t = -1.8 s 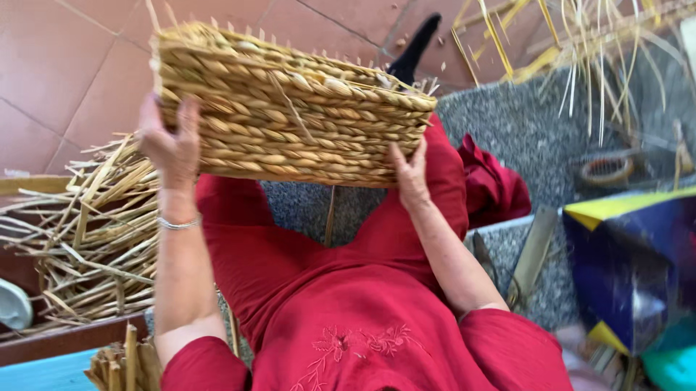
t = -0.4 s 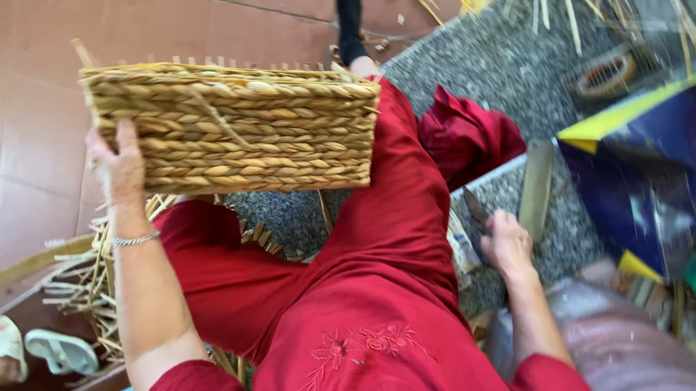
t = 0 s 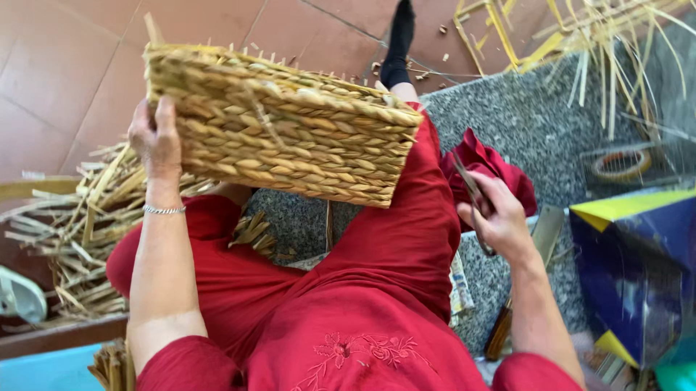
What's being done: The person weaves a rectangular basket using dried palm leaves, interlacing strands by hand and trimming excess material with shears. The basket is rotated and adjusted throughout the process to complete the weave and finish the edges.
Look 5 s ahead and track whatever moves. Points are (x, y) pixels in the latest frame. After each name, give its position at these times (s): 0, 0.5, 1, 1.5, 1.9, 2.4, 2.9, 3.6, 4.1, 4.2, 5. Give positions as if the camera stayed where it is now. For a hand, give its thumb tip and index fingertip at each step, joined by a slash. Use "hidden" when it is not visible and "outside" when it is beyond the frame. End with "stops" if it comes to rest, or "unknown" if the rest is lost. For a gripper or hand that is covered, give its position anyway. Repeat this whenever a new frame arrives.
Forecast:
woven rectangular basket: (281, 126) (271, 132) (269, 128) (271, 130) (271, 130) (273, 129) (274, 139) (273, 149) stops
dark metal shears: (476, 201) (434, 135) (428, 137) (429, 138) (411, 129) (425, 120) (308, 112) (209, 90) (193, 81) (182, 78) (194, 79)
left hand: (167, 97)/(165, 97) (159, 114)/(152, 109) (160, 111)/(148, 104) (161, 114)/(149, 108) (161, 112)/(150, 107) (163, 115)/(157, 114) (182, 124)/(170, 123) (197, 126)/(185, 127) (201, 126)/(186, 124) (201, 125)/(188, 125) (179, 133)/(204, 141)
right hand: (461, 207)/(476, 172) (421, 148)/(429, 118) (417, 150)/(434, 136) (419, 155)/(433, 122) (405, 149)/(418, 118) (416, 135)/(428, 105) (321, 131)/(320, 87) (234, 107)/(241, 79) (222, 98)/(226, 62) (210, 96)/(217, 61) (225, 92)/(222, 72)

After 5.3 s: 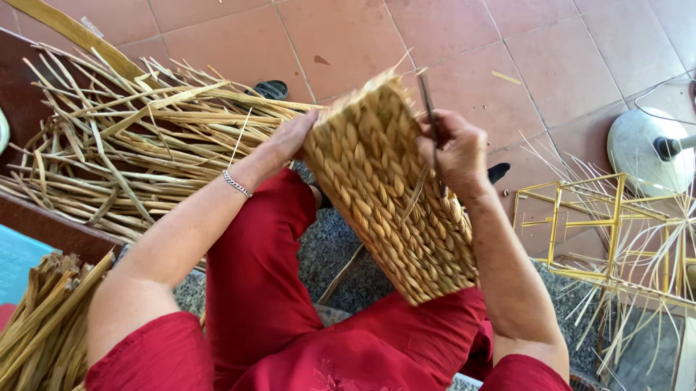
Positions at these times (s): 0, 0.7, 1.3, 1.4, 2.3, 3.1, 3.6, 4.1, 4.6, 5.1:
woven rectangular basket: (389, 190) (441, 177) (456, 179) (455, 179) (405, 149) (363, 152) (365, 204) (361, 208) (358, 217) (363, 211)
dark metal shears: (433, 130) (485, 289) (514, 285) (513, 285) (485, 279) (467, 252) (484, 297) (419, 304) (431, 263) (448, 274)
left hand: (314, 111)/(325, 126) (404, 242)/(397, 202) (408, 239)/(404, 202) (407, 239)/(404, 201) (345, 182)/(345, 136) (258, 145)/(264, 115) (264, 133)/(267, 131) (299, 184)/(280, 150) (350, 277)/(347, 217) (346, 264)/(342, 205)
right hand: (421, 140)/(424, 119) (470, 282)/(482, 263) (517, 286)/(505, 256) (517, 285)/(504, 257) (481, 270)/(478, 259) (481, 239)/(462, 228) (466, 293)/(480, 273) (393, 297)/(419, 267) (404, 280)/(414, 247) (433, 281)/(449, 244)

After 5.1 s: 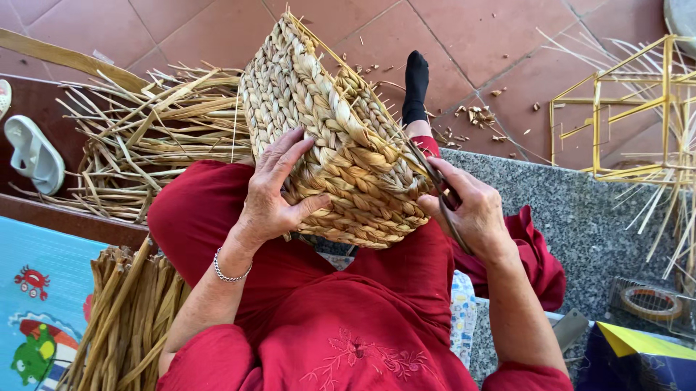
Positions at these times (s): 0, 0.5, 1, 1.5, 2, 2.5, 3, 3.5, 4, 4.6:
woven rectangular basket: (332, 141) (332, 138) (330, 136) (325, 133) (318, 130) (303, 120) (294, 117) (310, 143) (332, 142) (333, 138)
dark metal shears: (437, 190) (427, 189) (438, 198) (426, 182) (448, 165) (430, 156) (415, 147) (412, 147) (426, 184) (370, 241)
left hand: (328, 199)/(308, 139) (332, 201)/(311, 141) (331, 197)/(311, 139) (333, 199)/(311, 141) (341, 177)/(320, 133) (358, 140)/(349, 131) (360, 133)/(349, 127) (351, 116)/(343, 113) (322, 229)/(307, 233) (321, 238)/(331, 238)
right hand: (423, 201)/(433, 158) (408, 208)/(422, 160) (416, 203)/(431, 155) (408, 185)/(416, 149) (428, 188)/(455, 136) (412, 187)/(413, 135) (403, 179)/(402, 129) (400, 176)/(407, 120) (411, 202)/(417, 155) (369, 239)/(362, 245)

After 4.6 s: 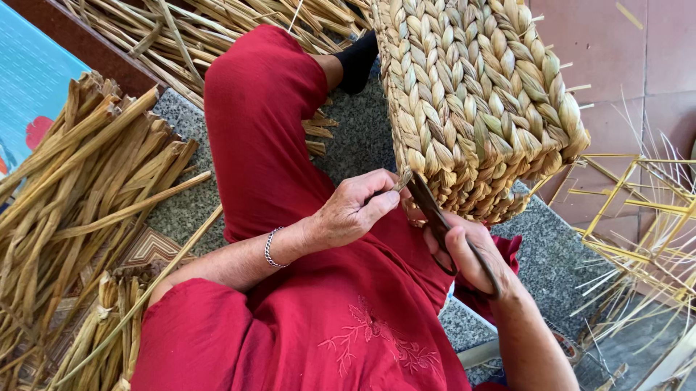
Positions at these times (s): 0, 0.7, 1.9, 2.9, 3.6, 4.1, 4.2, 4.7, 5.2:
woven rectangular basket: (478, 98) (481, 94) (466, 82) (462, 100) (464, 95) (466, 107) stops
dark metal shears: (440, 223) (430, 219) (548, 183) (438, 175) (419, 141) (524, 177) (554, 149) (577, 127) (572, 124)
left hand: (394, 194)/(399, 198) (397, 196)/(405, 199) (418, 82)/(423, 66) (391, 105)/(390, 108) (394, 113)/(391, 113) (419, 99)/(425, 82) (453, 111)/(461, 85) (502, 106)/(494, 102) (485, 108)/(486, 112)
right hand: (455, 227)/(417, 217) (433, 224)/(416, 214) (542, 172)/(540, 173) (460, 171)/(415, 167) (427, 136)/(398, 158) (497, 165)/(493, 157) (508, 167)/(542, 150) (500, 143)/(545, 117) (507, 139)/(538, 129)

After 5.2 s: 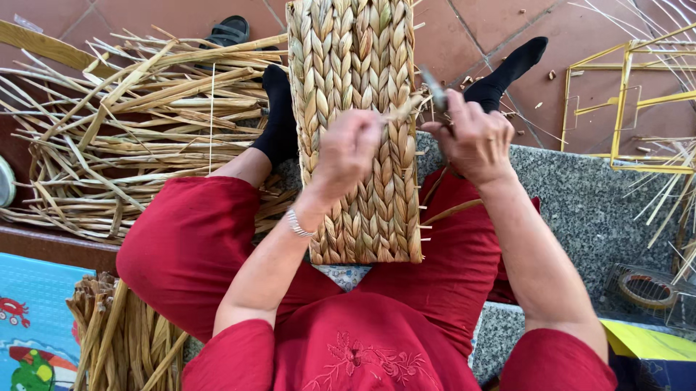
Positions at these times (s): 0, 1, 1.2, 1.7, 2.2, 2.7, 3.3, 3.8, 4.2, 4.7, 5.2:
woven rectangular basket: (357, 130) (337, 142) (323, 148) (317, 161) (322, 157) (356, 138) (354, 150) (355, 157) (364, 160) (367, 155) (366, 154)
dark metal shears: (444, 103) (537, 232) (527, 231) (519, 247) (519, 247) (519, 247) (515, 236) (516, 229) (556, 226) (362, 230) (350, 233)
left hand: (372, 124)/(377, 125) (311, 190)/(266, 152) (280, 189)/(246, 160) (259, 175)/(241, 158) (253, 167)/(235, 153) (274, 163)/(285, 156) (284, 164)/(286, 164) (286, 169)/(265, 148) (314, 215)/(318, 204) (318, 214)/(317, 214) (321, 214)/(319, 213)
right hand: (425, 124)/(452, 96) (516, 241)/(546, 231) (508, 242)/(529, 237) (475, 177)/(477, 176) (397, 191)/(400, 182) (418, 201)/(428, 191) (506, 240)/(525, 234) (503, 237)/(515, 240) (536, 226)/(565, 215) (359, 251)/(359, 216) (350, 255)/(351, 220)

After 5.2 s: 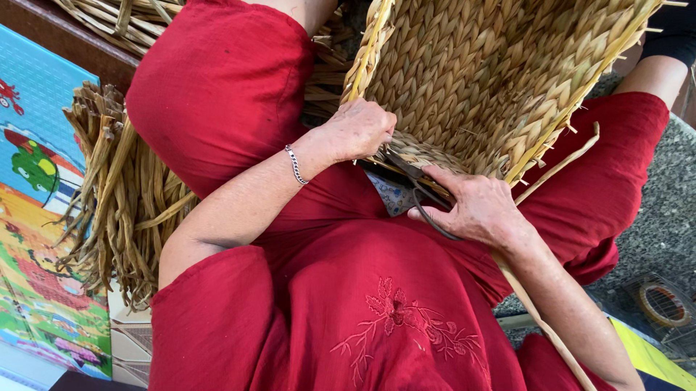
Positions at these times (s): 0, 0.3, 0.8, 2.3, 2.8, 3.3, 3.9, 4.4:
woven rectangular basket: (484, 81) (482, 82) (496, 75) (483, 67) (495, 54) (500, 48) (505, 42) (500, 46)
dark metal shears: (419, 182) (413, 179) (433, 172) (403, 83) (402, 75) (422, 17) outside outside
left hand: (387, 140)/(384, 136) (387, 136)/(382, 134) (375, 82)/(384, 76) outside/(386, 8) outside/(387, 3) outside outside outside
right hand: (413, 213)/(425, 166) (408, 204)/(417, 165) (422, 191)/(432, 159) (397, 79)/(392, 71) (394, 78)/(395, 76) (410, 8)/outside outside outside

